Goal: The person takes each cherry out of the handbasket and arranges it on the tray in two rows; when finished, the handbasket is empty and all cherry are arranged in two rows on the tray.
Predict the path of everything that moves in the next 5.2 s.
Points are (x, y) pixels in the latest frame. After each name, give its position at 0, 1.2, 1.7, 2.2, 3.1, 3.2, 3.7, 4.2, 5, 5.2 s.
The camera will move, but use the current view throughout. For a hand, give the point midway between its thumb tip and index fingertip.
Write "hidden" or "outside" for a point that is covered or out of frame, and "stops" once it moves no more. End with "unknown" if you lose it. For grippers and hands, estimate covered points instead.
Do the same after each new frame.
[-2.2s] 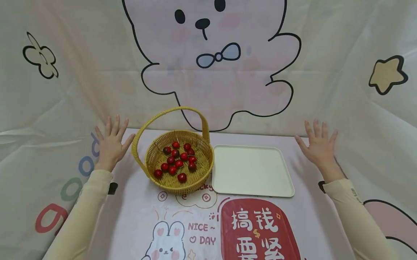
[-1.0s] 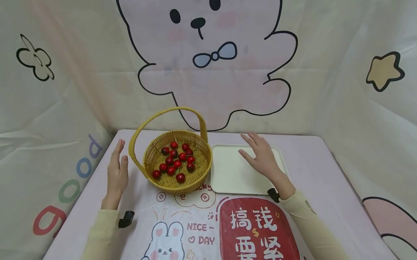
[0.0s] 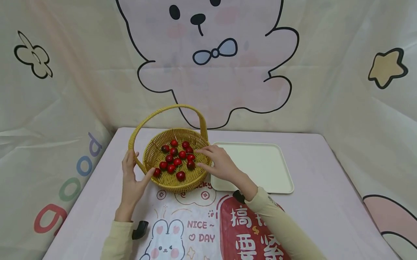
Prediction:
red cherry: (180, 176) (180, 177) (180, 177) (179, 177) (178, 172) (179, 171) (180, 169) (181, 166) (183, 161) (186, 159)
left hand: (146, 160) (151, 159) (157, 163) (157, 164) (160, 168) stops
right hand: (198, 160) (181, 173) (182, 175) (180, 178) (180, 173) (180, 173) (183, 170) (183, 168) (187, 162) (189, 160)

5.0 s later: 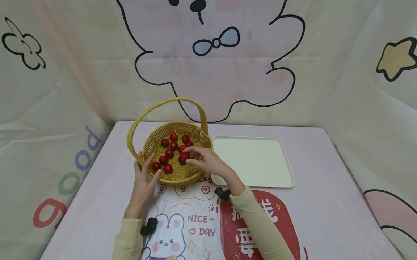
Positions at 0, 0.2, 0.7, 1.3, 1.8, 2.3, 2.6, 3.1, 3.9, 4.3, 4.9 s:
red cherry: (184, 157) (187, 155) (197, 149) (219, 143) (225, 146) stops
right hand: (187, 157) (190, 156) (199, 150) (222, 144) (228, 146) (229, 147) (230, 147) (230, 147) (213, 141) (199, 146) (179, 157)

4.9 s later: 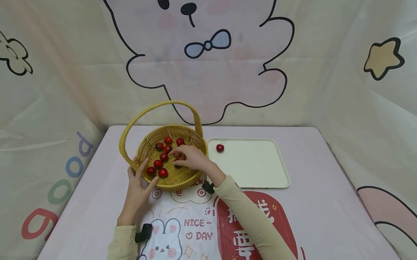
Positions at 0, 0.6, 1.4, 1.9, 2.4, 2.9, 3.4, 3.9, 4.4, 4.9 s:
red cherry: (163, 173) (163, 173) (162, 173) (163, 172) (161, 167) (167, 161) (175, 156) (191, 150) (209, 143) (223, 142)
left hand: (155, 170) (155, 169) (155, 170) (155, 169) (155, 169) (154, 169) (145, 166) (133, 155) (129, 149) (129, 149)
right hand: (174, 160) (165, 168) (162, 173) (163, 172) (163, 168) (168, 162) (176, 156) (192, 150) (212, 144) (226, 143)

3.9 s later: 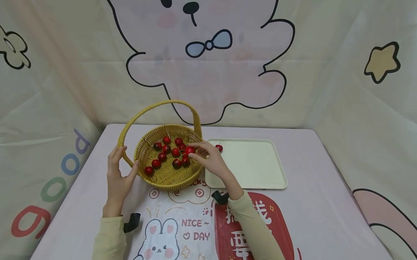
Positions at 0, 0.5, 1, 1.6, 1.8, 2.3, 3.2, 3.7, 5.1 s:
red cherry: (190, 151) (209, 144) (223, 143) (231, 142) (233, 143) (230, 146) (228, 147) stops
right hand: (191, 151) (212, 145) (226, 144) (232, 141) (233, 142) (233, 146) (231, 148) stops

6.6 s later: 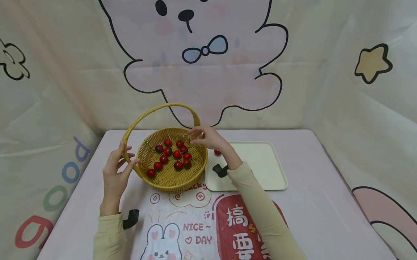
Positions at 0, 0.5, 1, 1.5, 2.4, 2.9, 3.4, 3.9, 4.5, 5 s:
red cherry: (151, 173) (151, 173) (151, 173) (151, 173) (153, 174) (154, 169) (158, 162) (169, 152) (179, 141) (194, 136)
right hand: (191, 139) (172, 149) (160, 159) (152, 169) (152, 176) (153, 170) (157, 163) (169, 153) (182, 143) (199, 137)

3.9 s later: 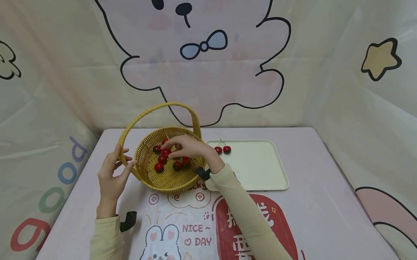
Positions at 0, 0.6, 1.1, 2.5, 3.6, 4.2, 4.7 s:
red cherry: (166, 153) (177, 142) (192, 137) (236, 142) (236, 147) stops
right hand: (167, 154) (180, 143) (197, 137) (240, 142) stops

